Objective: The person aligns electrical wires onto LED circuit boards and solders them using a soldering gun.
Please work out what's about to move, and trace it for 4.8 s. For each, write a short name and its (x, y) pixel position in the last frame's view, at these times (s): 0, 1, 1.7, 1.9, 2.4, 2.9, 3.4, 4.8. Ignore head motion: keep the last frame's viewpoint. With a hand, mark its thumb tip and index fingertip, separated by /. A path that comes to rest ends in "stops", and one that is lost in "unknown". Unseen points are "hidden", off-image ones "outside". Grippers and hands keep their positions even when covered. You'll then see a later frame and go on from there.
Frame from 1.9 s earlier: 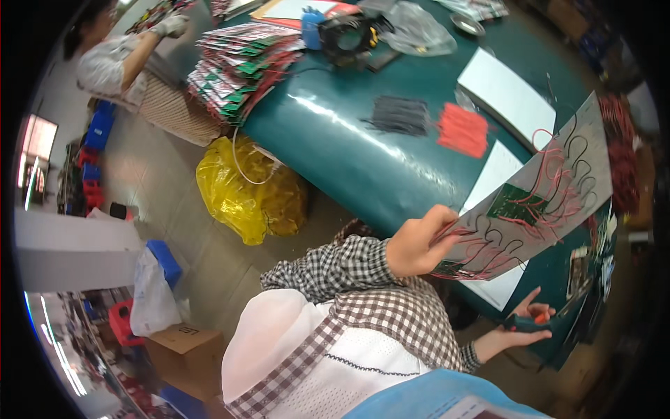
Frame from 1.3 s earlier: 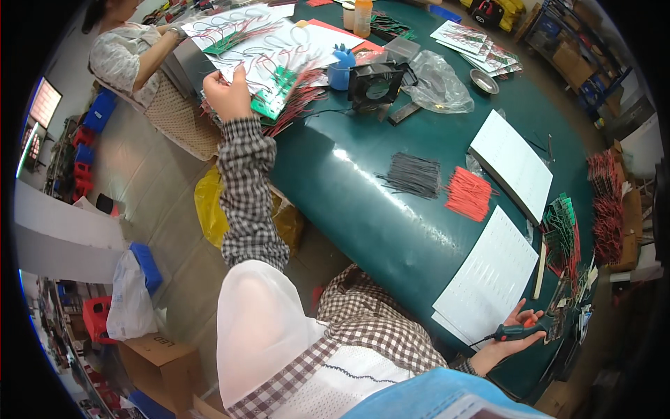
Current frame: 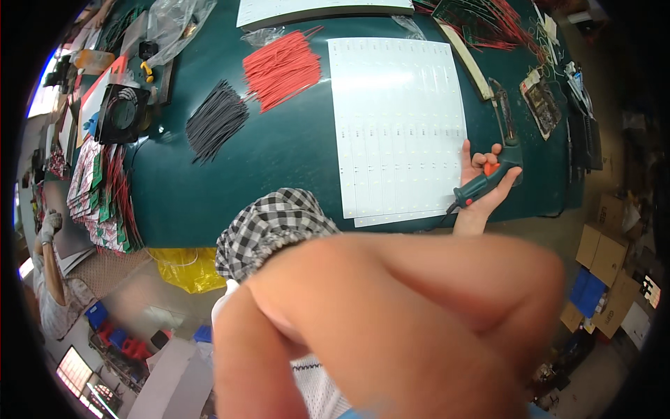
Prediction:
green soldering gun: (502, 166) (534, 172) (626, 165) hidden (618, 171) (535, 135) (462, 118) (428, 146)
small bunch of black wires: hidden hidden hidden (208, 101) (220, 91) (268, 90) (314, 92) (315, 96)
left hand: (313, 369)/(394, 391) (319, 137)/(315, 106) (208, 101)/(207, 98) (206, 103)/(206, 98) (202, 101)/(205, 96) (307, 106)/(320, 90) (317, 103)/(327, 85) (318, 100)/(331, 86)
right hand: (521, 172)/(495, 147) (549, 177)/(528, 151) (633, 165)/(614, 136) unknown

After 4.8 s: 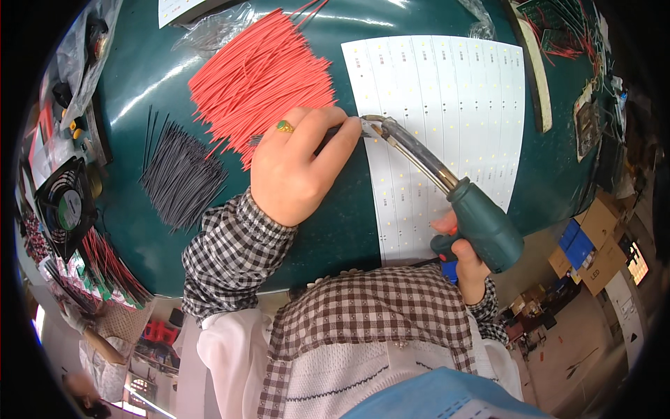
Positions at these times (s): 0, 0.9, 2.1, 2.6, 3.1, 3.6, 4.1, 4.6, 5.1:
green soldering gun: (476, 215) (520, 179) (543, 205) (529, 205) (512, 206) (504, 206) (500, 208) (522, 205) (533, 209)
small bunch of black wires: (327, 134) (340, 140) (327, 84) (357, 113) (366, 115) (367, 117) (367, 117) (362, 108) (407, 107)
left hand: (330, 137)/(353, 120) (339, 142)/(359, 124) (309, 87)/(345, 66) (355, 114)/(376, 98) (369, 122)/(391, 103) (367, 122)/(393, 103) (367, 123)/(392, 104) (376, 120)/(400, 96) (403, 110)/(435, 96)
right hand: (452, 248)/(446, 216) (520, 205)/(499, 167) (547, 230)/(521, 180) (528, 234)/(504, 181) (499, 237)/(481, 200) (490, 239)/(470, 205) (481, 242)/(468, 206) (514, 237)/(491, 195) (525, 235)/(509, 188)

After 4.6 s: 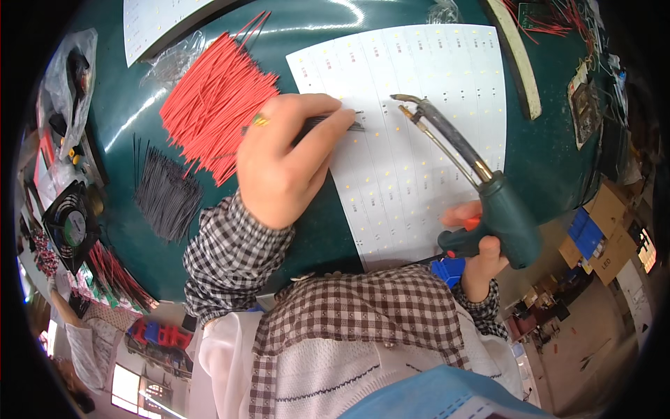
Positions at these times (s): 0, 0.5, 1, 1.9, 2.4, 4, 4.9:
green soldering gun: (502, 207) (516, 211) (507, 209) (509, 209) (545, 207) (514, 208) (550, 214)
small bunch of black wires: (314, 125) (367, 115) (370, 114) (394, 101) (408, 93) (404, 103) (433, 89)
left hand: (331, 134)/(349, 108) (365, 119)/(393, 101) (373, 122)/(395, 99) unknown
right hand: (490, 243)/(471, 197) (505, 240)/(492, 188) (489, 242)/(474, 206) (493, 241)/(473, 203) (540, 236)/(520, 187) (496, 237)/(482, 200) (547, 220)/(530, 187)

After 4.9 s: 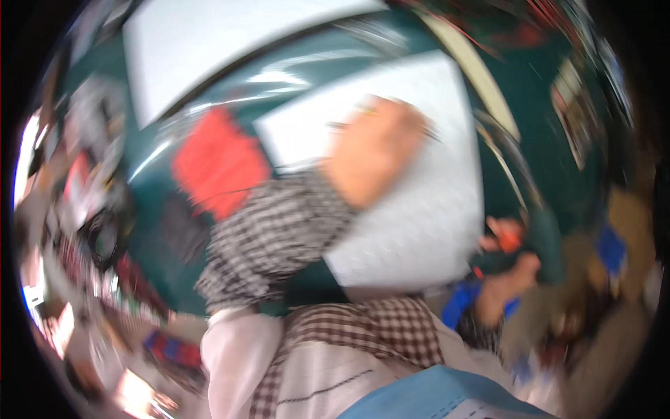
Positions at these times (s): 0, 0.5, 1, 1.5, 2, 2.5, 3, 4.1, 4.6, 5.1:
green soldering gun: (539, 236) hidden hidden hidden hidden (552, 224) (547, 230) (524, 232) (519, 231) (526, 228)
right hand: (531, 244)/(520, 210) (570, 210)/(545, 171) (553, 198)/(525, 169) (553, 199)/(526, 170) (563, 194)/(534, 167) (564, 254)/(536, 201) (551, 262)/(526, 205) (507, 259)/(490, 226) (501, 263)/(487, 226) (514, 260)/(492, 223)

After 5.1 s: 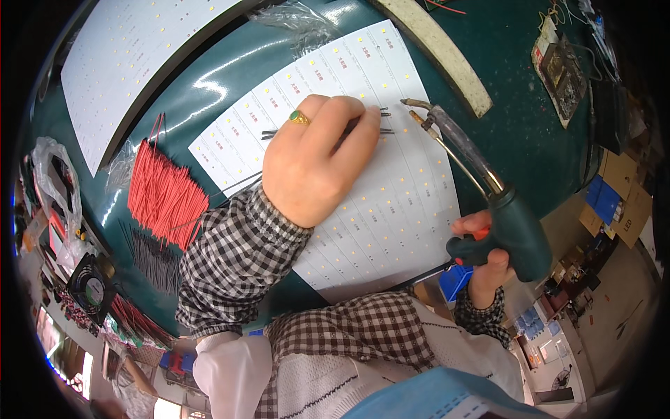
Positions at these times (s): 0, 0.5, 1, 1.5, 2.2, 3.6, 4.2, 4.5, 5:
green soldering gun: (513, 222) (520, 278) (438, 313) (417, 324) (411, 323) (437, 315) (430, 313) (430, 310) (430, 317)
small bunch of black wires: (343, 131) (280, 285) (292, 286) (290, 288) (290, 285) (312, 276) stops
left hand: (352, 135)/(365, 114) (279, 284)/(299, 280) (294, 281)/(300, 280) (298, 287)/(303, 285) (295, 283)/(304, 281) (318, 277)/(325, 265) (316, 268)/(330, 265) (317, 274)/(325, 264) (316, 275)/(322, 264)
right hand: (500, 262)/(475, 214) (512, 313)/(506, 238) (423, 341)/(426, 281) (400, 349)/(398, 307) (391, 347)/(389, 315) (418, 341)/(414, 300) (410, 339)/(408, 304) (405, 336)/(407, 302) (411, 345)/(409, 302)

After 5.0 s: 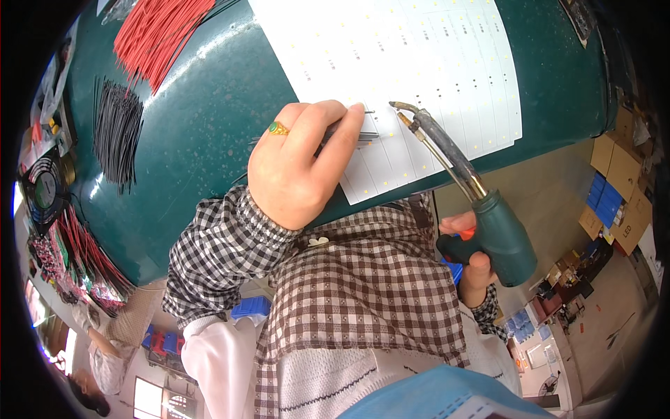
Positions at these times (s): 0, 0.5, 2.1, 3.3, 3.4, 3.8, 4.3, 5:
green soldering gun: (497, 225) (533, 217) (503, 216) (524, 210) (523, 208) (520, 204) (524, 208) (535, 208)
small bunch of black wires: (328, 134) (376, 93) (366, 110) (397, 93) (398, 94) (398, 92) (405, 88) (415, 81)
left hand: (334, 143)/(352, 106) (385, 103)/(404, 80) (366, 118)/(394, 98) (395, 105)/(427, 88) stops
right hand: (480, 266)/(457, 217) (522, 252)/(495, 196) (486, 252)/(467, 214) (514, 243)/(489, 199) (512, 242)/(486, 202) (506, 239)/(482, 203) (512, 242)/(488, 200) (530, 243)/(505, 187)

